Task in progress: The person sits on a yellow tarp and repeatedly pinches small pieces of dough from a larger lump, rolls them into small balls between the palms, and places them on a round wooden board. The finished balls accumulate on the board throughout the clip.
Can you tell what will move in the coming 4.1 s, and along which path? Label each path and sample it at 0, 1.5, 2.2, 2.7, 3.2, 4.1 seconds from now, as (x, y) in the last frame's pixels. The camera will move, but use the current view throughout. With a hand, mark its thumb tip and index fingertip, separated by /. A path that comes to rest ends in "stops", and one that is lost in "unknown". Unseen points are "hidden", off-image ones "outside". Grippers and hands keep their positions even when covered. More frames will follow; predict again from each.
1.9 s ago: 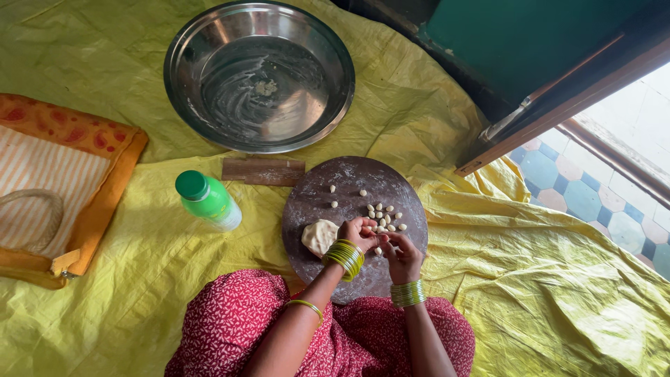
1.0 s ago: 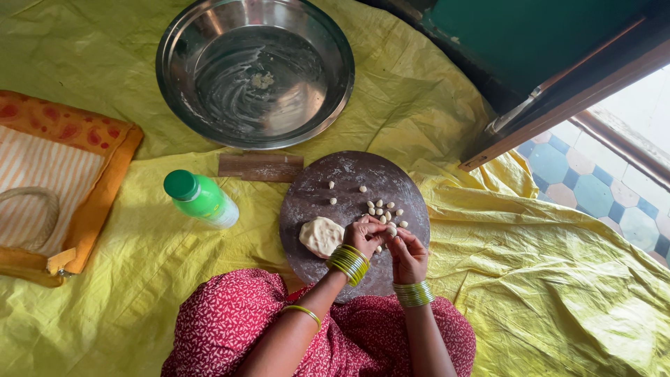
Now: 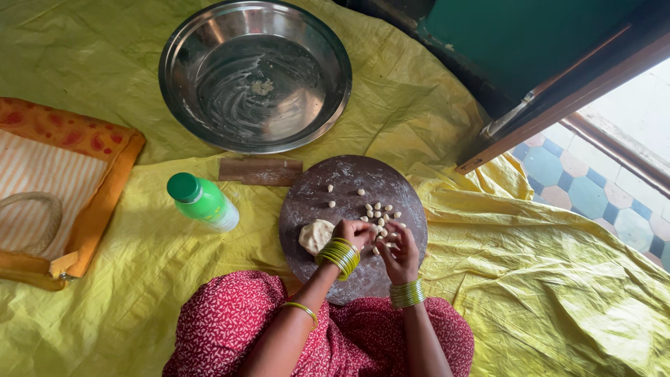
left hand: (374, 232)/(376, 229) (375, 240)/(374, 237) (373, 246)/(369, 245) (338, 196)/(336, 197) (348, 204)/(335, 191) (365, 232)/(356, 215)
right hand: (378, 243)/(385, 226) (371, 253)/(382, 230) (380, 250)/(380, 247) (380, 253)/(384, 248) (378, 217)/(373, 204) (390, 235)/(388, 230)

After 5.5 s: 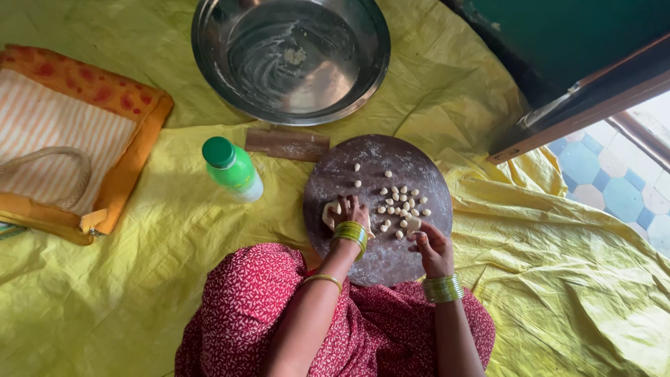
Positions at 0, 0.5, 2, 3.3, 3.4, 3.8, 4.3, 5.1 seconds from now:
small piece of dough: (414, 224) (401, 220) (405, 206) (392, 224) (395, 222) (395, 224) (398, 222) (387, 222)
left hand: (367, 238)/(363, 208) (367, 208)/(364, 202) (405, 210)/(407, 208) (390, 230)/(389, 215) (390, 230)/(391, 217) (394, 228)/(388, 222) (392, 226)/(395, 222) (386, 224)/(386, 217)
right hand: (418, 235)/(415, 228) (411, 224)/(405, 219) (409, 216)/(410, 204) (401, 227)/(404, 208) (400, 225)/(402, 209) (398, 227)/(399, 218) (400, 229)/(404, 215) (393, 235)/(392, 220)

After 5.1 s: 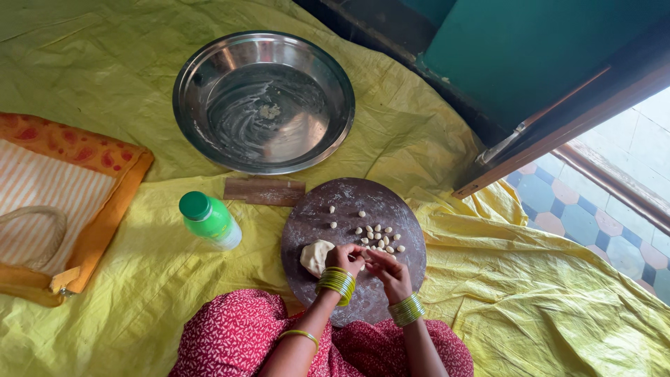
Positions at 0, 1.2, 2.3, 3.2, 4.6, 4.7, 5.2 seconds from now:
small piece of dough: (365, 254) hidden hidden hidden (390, 245) (390, 244) (386, 250)
left hand: (365, 257)/(365, 250) (355, 235)/(381, 228) (350, 236)/(364, 221) (349, 235)/(365, 215) (363, 243)/(362, 248) (361, 239)/(357, 246) (346, 237)/(346, 236)
right hand: (372, 267)/(371, 252) (362, 256)/(372, 225) (356, 243)/(369, 210) (346, 267)/(351, 226) (394, 247)/(394, 240) (393, 247)/(394, 241) (385, 256)/(386, 242)

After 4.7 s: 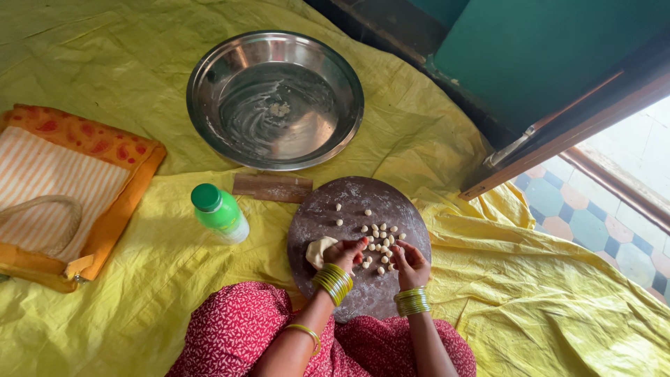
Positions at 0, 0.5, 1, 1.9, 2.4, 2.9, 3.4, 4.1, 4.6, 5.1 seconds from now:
small piece of dough: (394, 245) (389, 251) (389, 248) (389, 250) (380, 252) (373, 252) (372, 253) (371, 256) hidden hidden
left hand: (365, 239)/(361, 245) (350, 237)/(351, 236) (355, 235)/(348, 240) (360, 256)/(351, 252) (352, 253)/(348, 235) (366, 244)/(366, 261) (372, 255)/(373, 256) (372, 259)/(369, 256) (335, 218)/(335, 219) (337, 221)/(328, 218)
right hand: (397, 248)/(398, 242) (388, 256)/(390, 243) (389, 253)/(389, 243) (389, 252)/(385, 249) (387, 255)/(385, 249) (379, 262)/(379, 248) (374, 262)/(374, 252) (374, 264)/(375, 257) (360, 267)/(368, 237) (345, 288)/(343, 278)

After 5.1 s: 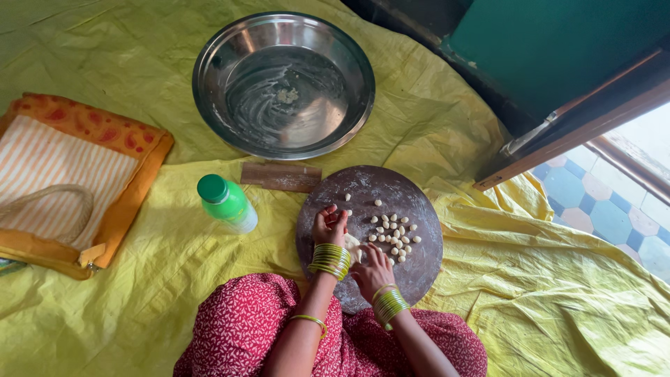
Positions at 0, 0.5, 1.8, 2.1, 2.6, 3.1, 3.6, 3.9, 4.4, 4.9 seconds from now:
left hand: (345, 210)/(336, 207) (368, 243)/(366, 224) (351, 219)/(341, 222) (342, 216)/(342, 226) (337, 216)/(348, 238) (345, 219)/(339, 221) (359, 231)/(341, 223) (356, 230)/(342, 223) (372, 232)/(373, 231) (364, 225)/(365, 231)
right hand: (354, 278)/(351, 268) (371, 252)/(371, 242) (359, 264)/(362, 266) (360, 285)/(359, 272) (360, 256)/(359, 252) (351, 273)/(365, 257) (359, 274)/(360, 269) (382, 275)/(384, 246) (402, 253)/(386, 232) (414, 245)/(411, 241)

